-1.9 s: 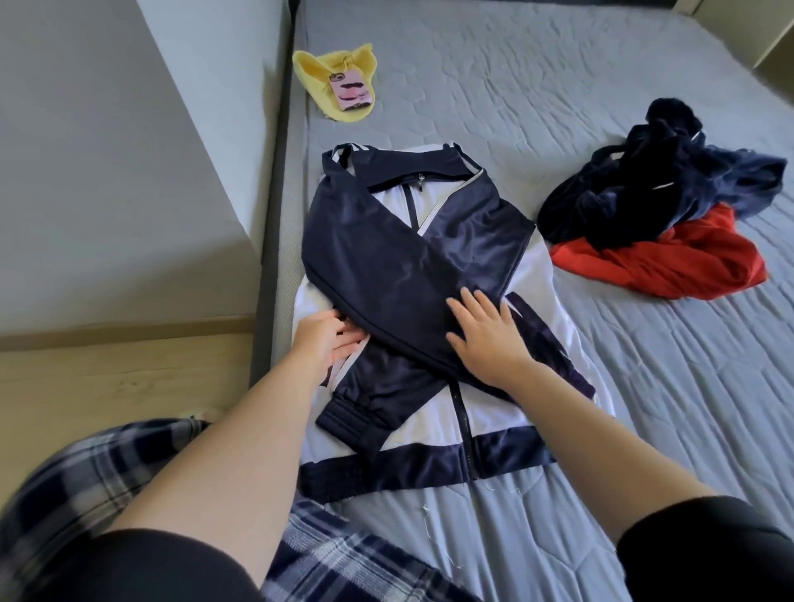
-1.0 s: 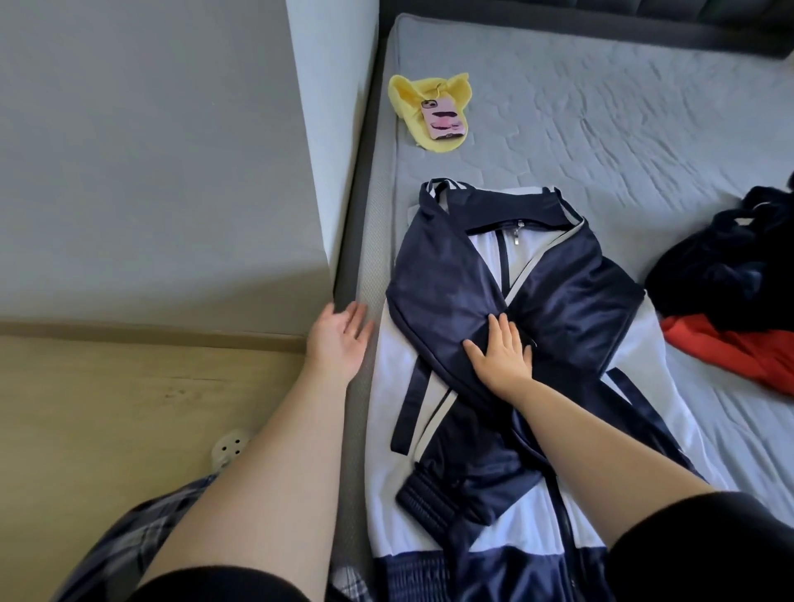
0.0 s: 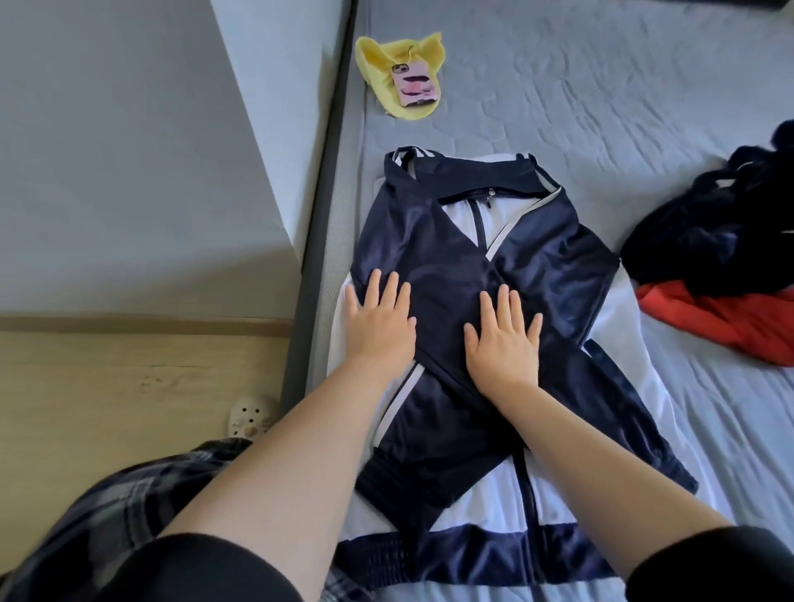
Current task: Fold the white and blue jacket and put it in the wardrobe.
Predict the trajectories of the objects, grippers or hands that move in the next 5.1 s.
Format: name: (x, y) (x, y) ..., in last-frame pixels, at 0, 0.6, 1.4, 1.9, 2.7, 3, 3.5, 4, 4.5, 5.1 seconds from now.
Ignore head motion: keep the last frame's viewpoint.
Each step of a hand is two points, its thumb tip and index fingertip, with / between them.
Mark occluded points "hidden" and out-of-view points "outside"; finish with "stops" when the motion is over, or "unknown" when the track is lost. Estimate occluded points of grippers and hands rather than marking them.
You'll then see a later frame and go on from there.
white and blue jacket: (496, 366) (477, 332) (482, 304) (498, 326) (507, 414) (516, 407) (507, 409) (488, 395) (492, 390) (490, 303)
left hand: (412, 311)/(405, 275) (423, 229)/(412, 216) (424, 174)/(425, 157) (433, 162)/(440, 151) (420, 358)/(435, 357) (444, 261)/(447, 254) (438, 333)/(438, 335) (421, 297)/(404, 258) (445, 291)/(441, 236) (380, 200)/(394, 193)
right hand: (470, 323)/(488, 291) (479, 215)/(494, 183) (498, 179)/(475, 143) (547, 166)/(542, 164) (615, 381)/(600, 367) (605, 271)/(590, 257) (566, 324)/(547, 325) (556, 303)/(573, 279) (520, 290)/(512, 240) (585, 196)/(577, 188)

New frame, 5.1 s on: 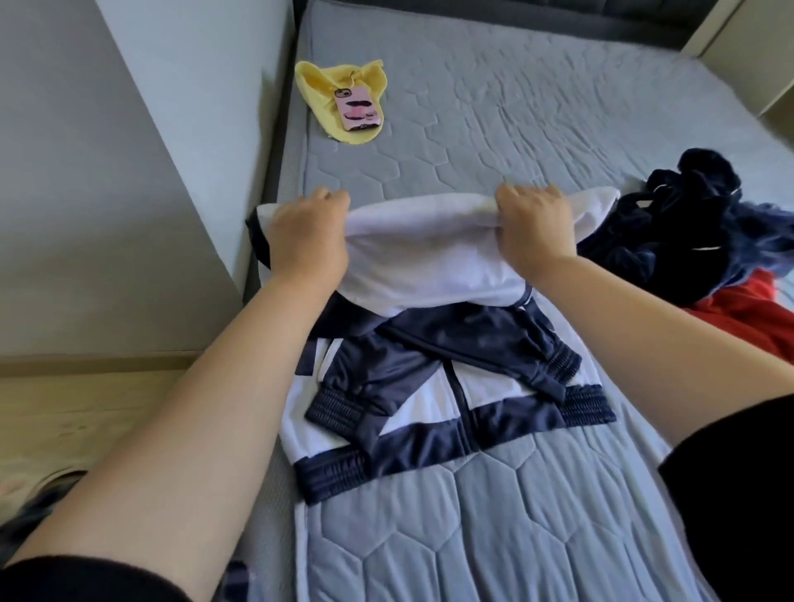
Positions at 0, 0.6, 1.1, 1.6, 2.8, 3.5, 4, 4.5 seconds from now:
white and blue jacket: (434, 329) (453, 381) (453, 379) (446, 384) (470, 378) (436, 385) (320, 376) (391, 361)
left hand: (317, 229)/(331, 222) (346, 445)/(360, 444) (402, 379)/(392, 327) (366, 378)/(351, 331) (343, 372)/(311, 369) (299, 362)/(281, 345) (174, 334)/(164, 318) (366, 363)/(382, 344)
right hand: (519, 221)/(510, 213) (571, 392)/(559, 368) (470, 330)/(462, 300) (523, 338)/(539, 317) (405, 348)/(412, 318) (407, 367)/(429, 326) (269, 351)/(262, 349) (469, 293)/(426, 312)

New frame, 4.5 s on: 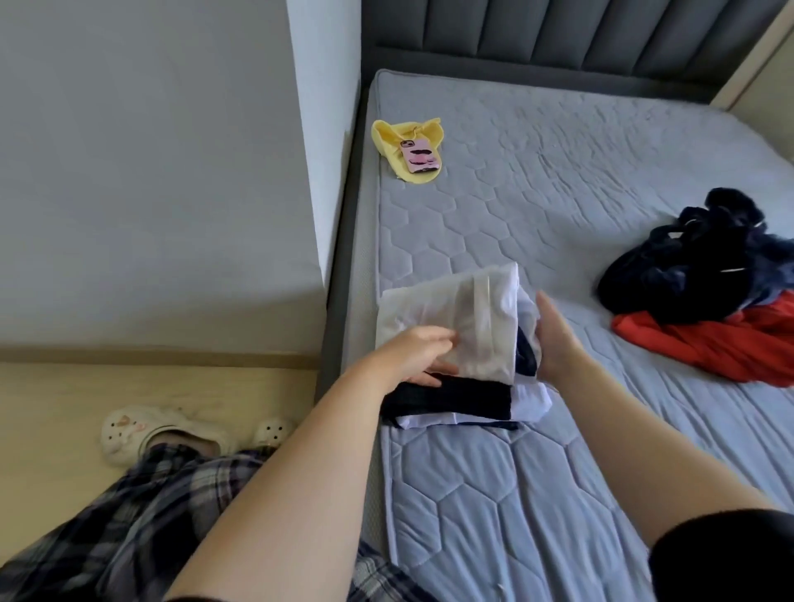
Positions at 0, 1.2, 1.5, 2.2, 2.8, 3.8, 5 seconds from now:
white and blue jacket: (462, 348) (458, 361) (459, 360) (465, 356) (461, 363) (462, 346) outside
left hand: (447, 342)/(456, 332) (448, 334)/(434, 302) (448, 331)/(436, 302) (436, 328)/(438, 304) (458, 366)/(457, 334) (433, 314)/(421, 291) outside
right hand: (525, 296)/(487, 313) (525, 279)/(525, 292) (489, 294)/(516, 315) (508, 325)/(503, 336) (481, 344)/(486, 319) (471, 334)/(466, 346) outside

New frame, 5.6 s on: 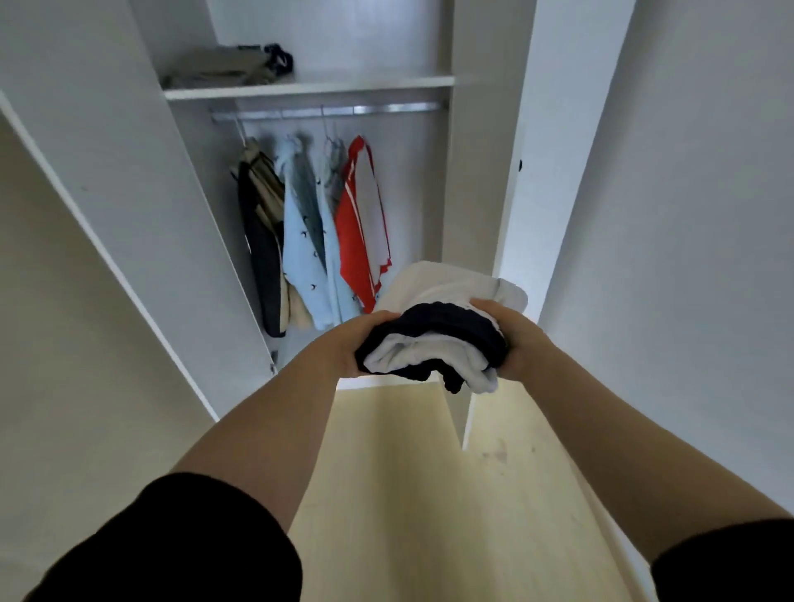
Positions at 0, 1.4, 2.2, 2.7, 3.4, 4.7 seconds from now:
white and blue jacket: (440, 325) (304, 40) (298, 41) (293, 37) (280, 26) hidden
left hand: (402, 318)/(407, 333) (280, 40)/(277, 29) (269, 56)/(265, 43) (270, 56)/(265, 43) (322, 75)/(316, 45) outside
right hand: (466, 302)/(452, 315) (320, 33)/(343, 13) (304, 65)/(300, 46) (302, 68)/(300, 47) (343, 75)/(349, 55) outside

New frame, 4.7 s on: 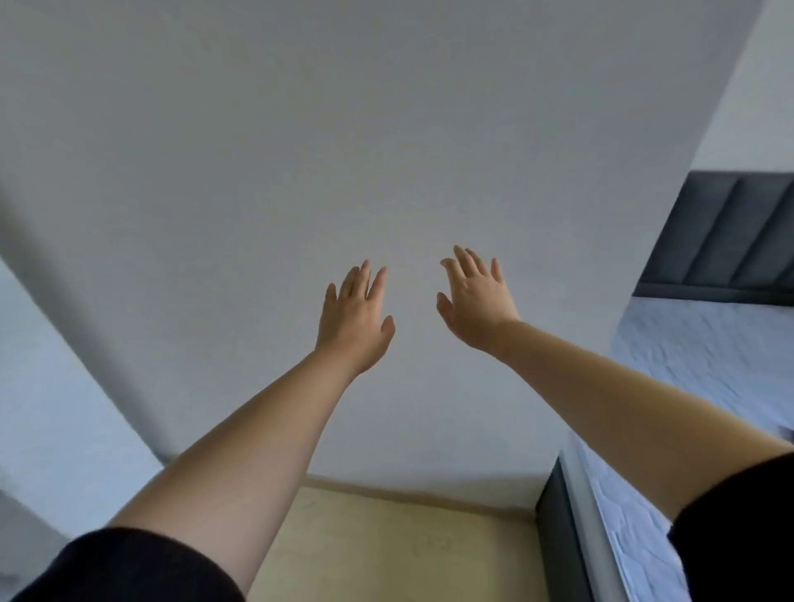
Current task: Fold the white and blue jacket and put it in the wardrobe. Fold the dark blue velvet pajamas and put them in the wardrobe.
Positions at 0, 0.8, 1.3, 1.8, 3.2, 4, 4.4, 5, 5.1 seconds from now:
dark blue velvet pajamas: hidden outside outside outside outside (737, 530) (657, 533) (648, 448) (644, 445)
left hand: (388, 309)/(378, 262) (522, 340)/(526, 304) (529, 404)/(534, 375) (614, 462)/(619, 431) (699, 556)/(685, 533) (640, 524)/(642, 526) unknown
right hand: (439, 287)/(446, 256) (565, 335)/(558, 304) (567, 400)/(556, 377) (658, 460)/(653, 432) (753, 524)/(750, 526) (711, 552)/(703, 549) (683, 535)/(671, 504) (741, 475)/(744, 464) (713, 471)/(715, 458)

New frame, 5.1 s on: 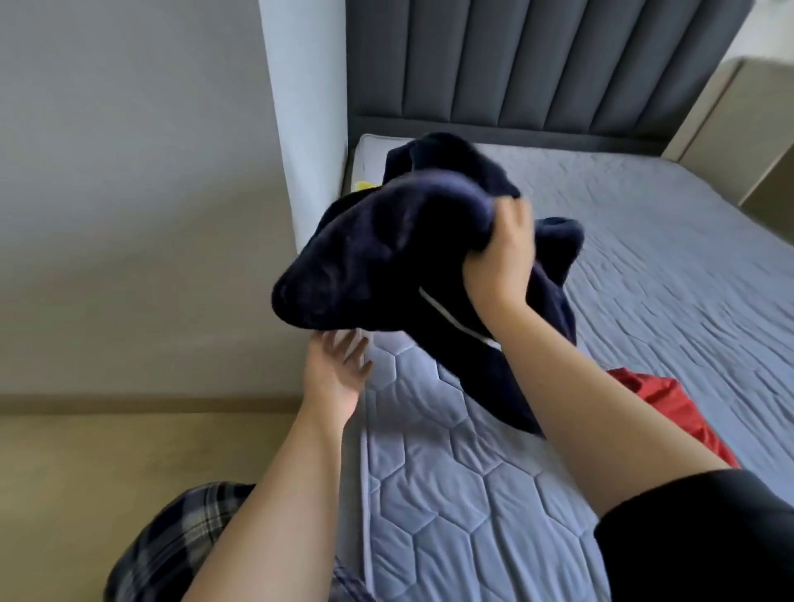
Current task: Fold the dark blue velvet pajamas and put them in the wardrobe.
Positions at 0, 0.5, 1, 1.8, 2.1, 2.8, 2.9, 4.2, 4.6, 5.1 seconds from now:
dark blue velvet pajamas: (428, 267) (419, 353) (418, 401) (415, 400) (417, 409) (399, 429) (403, 440) (360, 446) outside hidden
left hand: (329, 325)/(347, 321) (361, 341)/(328, 311) (387, 427)/(430, 407) (361, 357)/(335, 310) (370, 379)/(368, 349) (355, 351)/(360, 322) (375, 384)/(380, 365) (213, 254)/(228, 258) unknown
right hand: (476, 242)/(479, 217) (450, 414)/(441, 402) (443, 353)/(458, 325) (422, 407)/(432, 353) (439, 430)/(439, 426) (441, 431)/(429, 434) (443, 427)/(433, 443) (308, 260)/(307, 272) unknown

